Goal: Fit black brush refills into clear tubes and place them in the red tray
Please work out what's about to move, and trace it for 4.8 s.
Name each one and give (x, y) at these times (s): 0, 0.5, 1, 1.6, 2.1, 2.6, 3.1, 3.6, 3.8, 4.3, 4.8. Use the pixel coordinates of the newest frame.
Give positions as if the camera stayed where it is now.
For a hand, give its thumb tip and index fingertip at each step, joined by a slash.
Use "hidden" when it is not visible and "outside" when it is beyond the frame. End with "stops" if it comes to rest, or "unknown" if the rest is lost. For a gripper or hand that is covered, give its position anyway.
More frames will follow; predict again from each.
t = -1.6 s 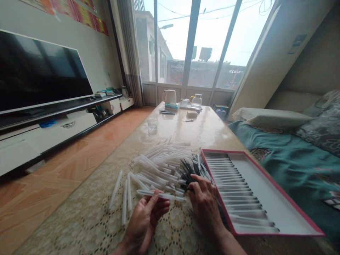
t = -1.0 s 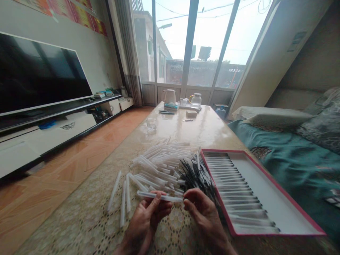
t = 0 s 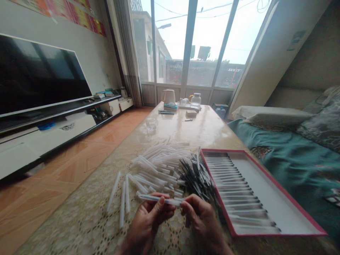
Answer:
clear plastic tube: (161, 200) (161, 200) (161, 199) (161, 200) (161, 199) (162, 201) (174, 190) (182, 185) (182, 187) (178, 201) (175, 202)
short clear cap: hidden hidden hidden hidden hidden hidden hidden (157, 201) (156, 189) (156, 193) (163, 196)
left hand: (165, 198)/(167, 198) (166, 199)/(167, 198) (166, 198)/(167, 198) (167, 199)/(167, 198) (165, 199)/(167, 198) (168, 202)/(170, 201) (167, 202)/(167, 200) (163, 201)/(163, 203) (160, 192)/(157, 184) (155, 188)/(152, 190) (163, 195)/(159, 196)
right hand: (182, 202)/(182, 214) (185, 203)/(184, 217) (183, 205)/(182, 208) (184, 205)/(183, 214) (184, 206)/(183, 210) (185, 205)/(185, 220) (189, 203)/(185, 204) (195, 198)/(192, 199) (197, 200)/(196, 203) (196, 209)/(196, 215) (190, 210)/(192, 216)

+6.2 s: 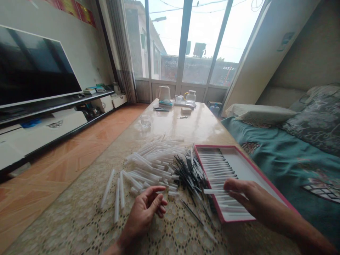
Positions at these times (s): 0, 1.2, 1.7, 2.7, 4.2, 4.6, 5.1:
clear plastic tube: (219, 191) (243, 214) stops
clear plastic tube: hidden hidden hidden (162, 174) (159, 196) (154, 190) (152, 190)
thin black refill: hidden hidden hidden hidden (176, 202) (171, 188) hidden
left hand: (165, 194)/(166, 190) (145, 186)/(143, 184) (145, 184)/(141, 183) (160, 191)/(161, 187) (161, 193)/(163, 194) (154, 192)/(155, 189) (152, 191)/(155, 189)
right hand: (230, 193)/(228, 196) (193, 191)/(189, 194) (173, 178)/(169, 176) (181, 181)/(178, 184) (182, 200)/(187, 208) (193, 185)/(191, 186) (186, 189)/(182, 189)

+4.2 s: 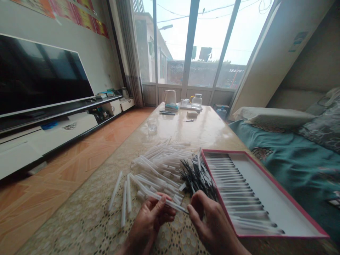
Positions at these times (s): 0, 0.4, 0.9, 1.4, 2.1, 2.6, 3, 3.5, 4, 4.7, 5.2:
clear plastic tube: (166, 201) (161, 194) (159, 195) (162, 197) (164, 198) (164, 199) (164, 198) (165, 200) (164, 199) (166, 200) (166, 202)
thin black refill: (183, 210) (178, 194) hidden hidden hidden hidden hidden hidden hidden hidden hidden
left hand: (167, 198)/(170, 200) (160, 197)/(162, 194) (159, 195)/(162, 194) (164, 197)/(165, 195) (165, 197)/(167, 197) (167, 197)/(170, 198) (167, 198)/(170, 198) (167, 198)/(170, 199) (167, 197)/(170, 198) (169, 199)/(172, 200) (174, 204)/(176, 200)
right hand: (189, 207)/(195, 216) (201, 192)/(199, 193) (194, 196)/(189, 195) (190, 197)/(189, 199) (183, 203)/(186, 205) (185, 199)/(187, 209) (186, 200)/(186, 208) (188, 200)/(188, 219) (186, 203)/(185, 209) (187, 202)/(189, 220) (184, 211)/(181, 209)

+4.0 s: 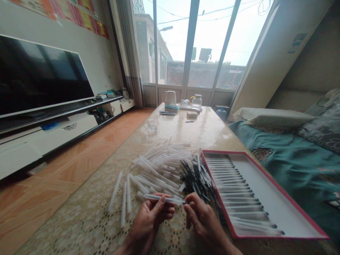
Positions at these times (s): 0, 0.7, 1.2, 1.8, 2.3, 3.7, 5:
clear plastic tube: (164, 199) (165, 201) (166, 203) (185, 183) (178, 197) (182, 211) (252, 226)
short clear cap: hidden hidden hidden (175, 212) (159, 191) (175, 209) hidden
left hand: (167, 198)/(170, 198) (169, 200)/(171, 201) (174, 205)/(176, 201) (173, 215)/(181, 214) (159, 189)/(159, 187) (175, 209)/(175, 209) (172, 200)/(173, 194)
right hand: (186, 203)/(185, 210) (187, 203)/(189, 221) (184, 211)/(181, 210) (197, 198)/(194, 198) (195, 207)/(192, 211) (190, 216)/(193, 228) (261, 229)/(255, 227)

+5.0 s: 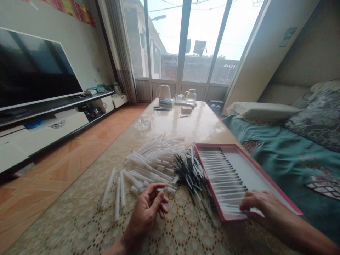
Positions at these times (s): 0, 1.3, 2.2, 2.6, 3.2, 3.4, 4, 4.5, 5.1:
clear plastic tube: hidden hidden (150, 189) (148, 187) (142, 184) (150, 188) (149, 187) (150, 189) (153, 190)
thin black refill: hidden hidden hidden (188, 176) (172, 189) (171, 191) hidden hidden hidden
left hand: (165, 193)/(166, 187) (150, 184)/(149, 184) (155, 187)/(159, 188) (151, 185)/(153, 186) (145, 182)/(145, 182) (155, 187)/(156, 187) (150, 188)/(153, 186) (155, 188)/(155, 187) (157, 188)/(159, 189)
right hand: (248, 213)/(242, 211) (175, 179)/(170, 180) (188, 182)/(187, 184) (192, 182)/(192, 187) (187, 197)/(188, 201) (183, 197)/(182, 200) (187, 187)/(182, 186) (183, 189)/(180, 188) (181, 191)/(180, 190)

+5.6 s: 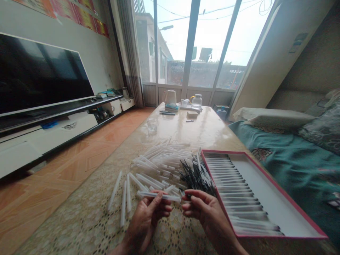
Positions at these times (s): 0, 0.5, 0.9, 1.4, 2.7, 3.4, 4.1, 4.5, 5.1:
clear plastic tube: (160, 196) (160, 196) (160, 196) (161, 197) (162, 197) (163, 198) (164, 199) (163, 199) (180, 182)
left hand: (165, 195)/(165, 196) (164, 194)/(166, 195) (164, 195)/(166, 196) (164, 195)/(166, 196) (166, 197)/(168, 197) (166, 197)/(169, 198) (169, 198)/(171, 199) (168, 198)/(171, 199) (168, 203)/(174, 193)
right hand: (190, 196)/(186, 193) (190, 198)/(188, 197) (188, 195)/(187, 194) (182, 203)/(184, 203) (186, 199)/(185, 212) (185, 201)/(185, 214) (185, 201)/(186, 218) (184, 201)/(186, 218) (192, 197)/(189, 203)

